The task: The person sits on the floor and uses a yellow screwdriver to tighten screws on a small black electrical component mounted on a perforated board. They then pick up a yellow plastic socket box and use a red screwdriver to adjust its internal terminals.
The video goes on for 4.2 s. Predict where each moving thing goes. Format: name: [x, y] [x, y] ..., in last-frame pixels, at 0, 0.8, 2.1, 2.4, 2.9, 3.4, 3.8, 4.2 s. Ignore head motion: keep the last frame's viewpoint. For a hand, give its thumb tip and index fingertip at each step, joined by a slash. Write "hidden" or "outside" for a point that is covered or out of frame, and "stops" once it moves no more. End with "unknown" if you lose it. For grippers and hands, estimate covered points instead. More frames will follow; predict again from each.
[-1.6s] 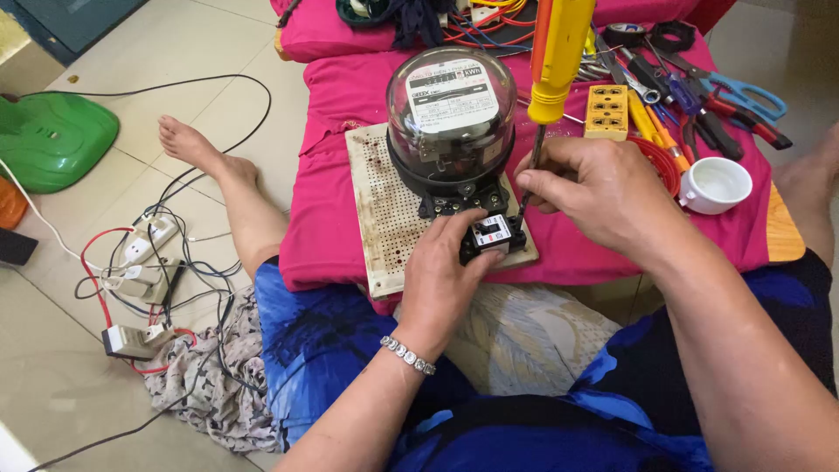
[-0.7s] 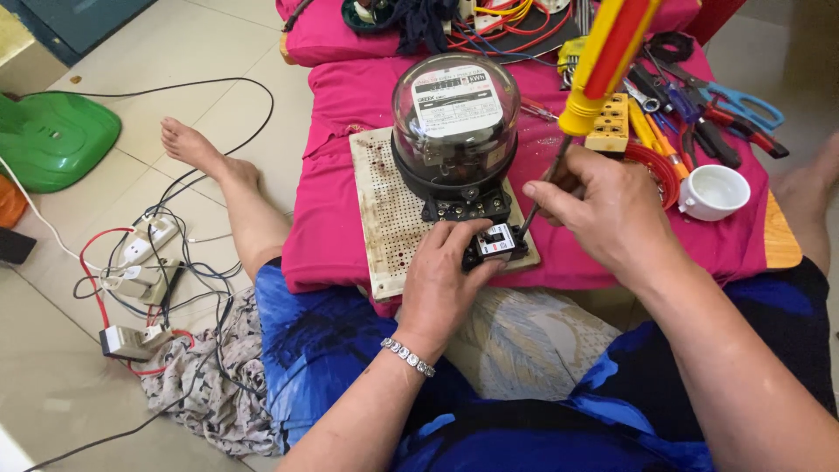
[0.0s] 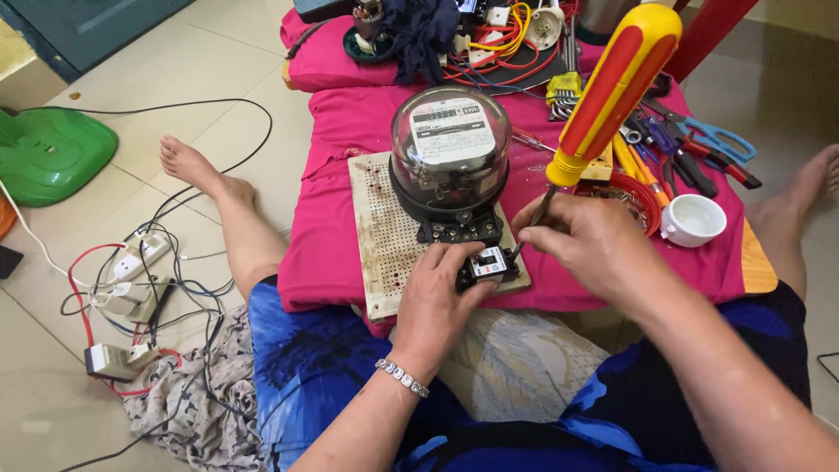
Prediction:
yellow and red screwdriver: [596, 118] [599, 118] [588, 115] [586, 122] [584, 116] [573, 98] [550, 100] [556, 95]
right hand: [526, 238]/[518, 227] [521, 238]/[524, 225] [518, 235]/[522, 224] [516, 224]/[521, 223] [543, 165]/[536, 127] [520, 105]/[527, 102] [513, 101]/[520, 71] [514, 112]/[489, 65]

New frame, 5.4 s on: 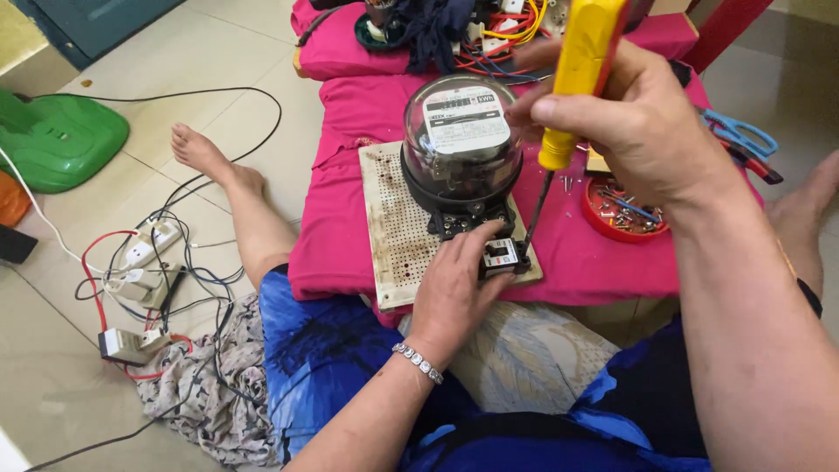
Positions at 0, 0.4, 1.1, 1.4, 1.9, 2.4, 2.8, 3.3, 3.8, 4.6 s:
yellow and red screwdriver: [574, 89] [594, 85] [602, 93] [585, 100] [578, 107] [598, 96] [574, 102] [580, 85] [540, 100] [566, 94]
left hand: [504, 279]/[499, 224] [505, 280]/[494, 238] [504, 279]/[492, 244] stops
right hand: [550, 113]/[525, 60] [550, 72]/[583, 45] [532, 97]/[587, 54] [539, 117]/[532, 88] [544, 144]/[531, 107] [561, 110]/[568, 52] [527, 91]/[555, 63] [532, 89]/[530, 68] [497, 122]/[488, 64] [518, 74]/[538, 66]

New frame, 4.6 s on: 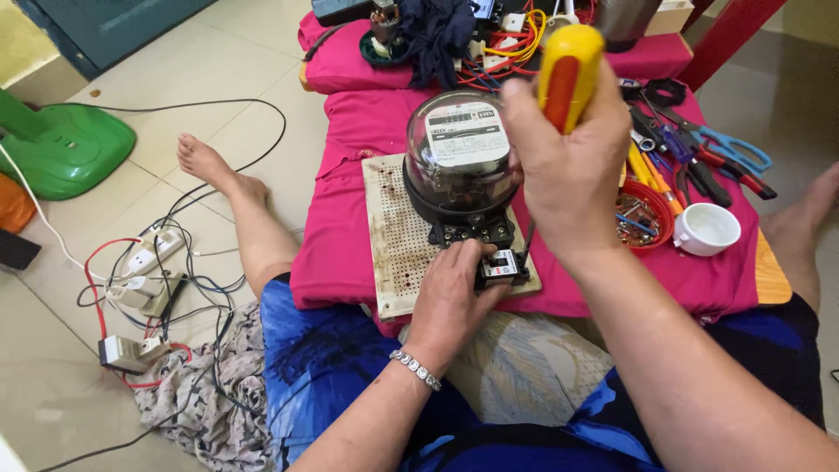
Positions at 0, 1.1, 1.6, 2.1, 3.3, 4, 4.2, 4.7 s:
yellow and red screwdriver: [564, 111] [595, 243] [565, 266] stops
left hand: [502, 289]/[489, 253] [498, 285]/[490, 243] [500, 289]/[489, 247] [492, 287]/[478, 254] [487, 260]/[480, 238] [468, 262]/[470, 252] [471, 265]/[474, 256] [464, 282]/[480, 257]
right hand: [519, 91]/[537, 85] [578, 277]/[575, 236] [596, 271]/[573, 239] [636, 216]/[643, 217] [566, 228]/[551, 211] [547, 231]/[539, 231] [553, 232]/[544, 230] [557, 235]/[549, 235]

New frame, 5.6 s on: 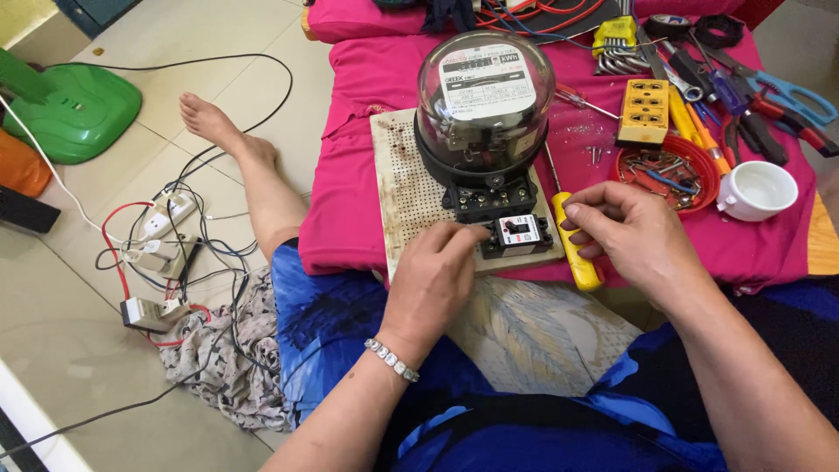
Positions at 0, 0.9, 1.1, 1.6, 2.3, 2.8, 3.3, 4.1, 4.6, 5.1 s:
yellow and red screwdriver: [574, 249] [574, 249] [578, 223] [686, 125] [663, 64] outside [532, 6] [520, 43] [523, 46] [515, 60]
left hand: [467, 254]/[482, 233] [509, 269]/[489, 218] [496, 269]/[486, 226] [496, 267]/[486, 225] [495, 265]/[485, 227] [497, 265]/[486, 228] [495, 266]/[486, 229] [496, 265]/[485, 227] [503, 266]/[488, 229] [503, 267]/[488, 228]
right hand: [575, 212]/[567, 211] [561, 286]/[595, 215] [589, 264]/[599, 183] [684, 170]/[705, 97] [631, 111]/[641, 107] [529, 95]/[528, 99] [512, 126]/[512, 116] [510, 183]/[508, 101] [491, 169]/[504, 159] [496, 184]/[508, 180]

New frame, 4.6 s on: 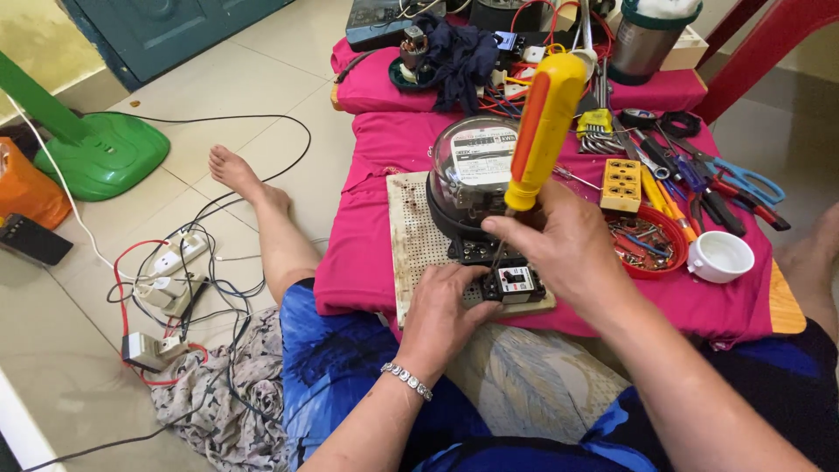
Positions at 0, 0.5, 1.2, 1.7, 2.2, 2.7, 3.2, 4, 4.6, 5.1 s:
yellow and red screwdriver: [537, 155] [534, 157] [540, 161] [540, 168] [537, 166] [551, 161] [580, 140] [573, 150] [551, 154] [551, 157]
left hand: [499, 309]/[485, 273] [499, 309]/[486, 273] [502, 310]/[487, 275] [498, 311]/[485, 274] [499, 310]/[486, 275] [498, 311]/[488, 274] [502, 311]/[487, 273] [499, 308]/[486, 273] [500, 300]/[488, 263] [497, 282]/[496, 276]
right hand: [493, 221]/[504, 213] [496, 234]/[507, 231] [494, 260]/[486, 260] [492, 264]/[487, 261] [488, 264]/[486, 262] [494, 263]/[490, 257] [501, 242]/[503, 242] [496, 262]/[500, 255] [488, 261]/[513, 265] [483, 263]/[506, 234]

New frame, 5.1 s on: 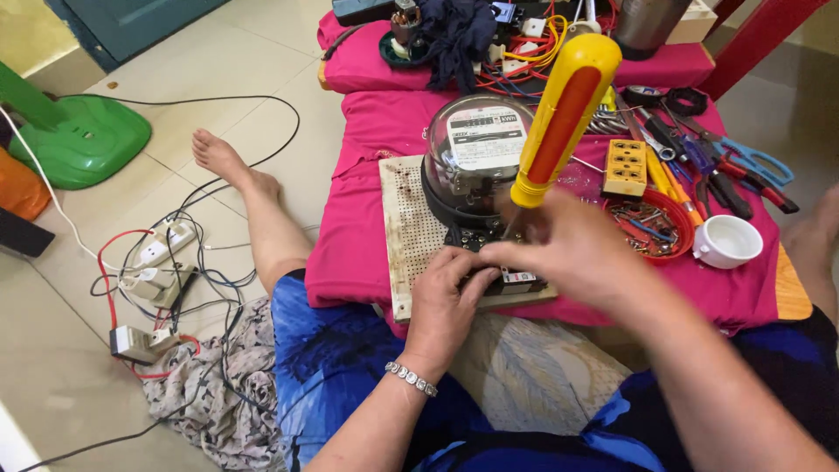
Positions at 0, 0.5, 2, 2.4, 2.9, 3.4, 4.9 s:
yellow and red screwdriver: [551, 144] [544, 138] [542, 137] [539, 141] [548, 144] [539, 148] [618, 150]
left hand: [494, 274]/[493, 268] [491, 278]/[488, 269] [491, 277]/[485, 268] [489, 281]/[486, 271] [487, 283]/[486, 268] [485, 285]/[480, 271] [471, 282]/[477, 262]
right hand: [480, 256]/[503, 225] [482, 165]/[500, 158] [478, 150]/[520, 129] [480, 153]/[522, 142] [493, 168]/[523, 135] [483, 207]/[485, 195] [530, 199]/[531, 191]

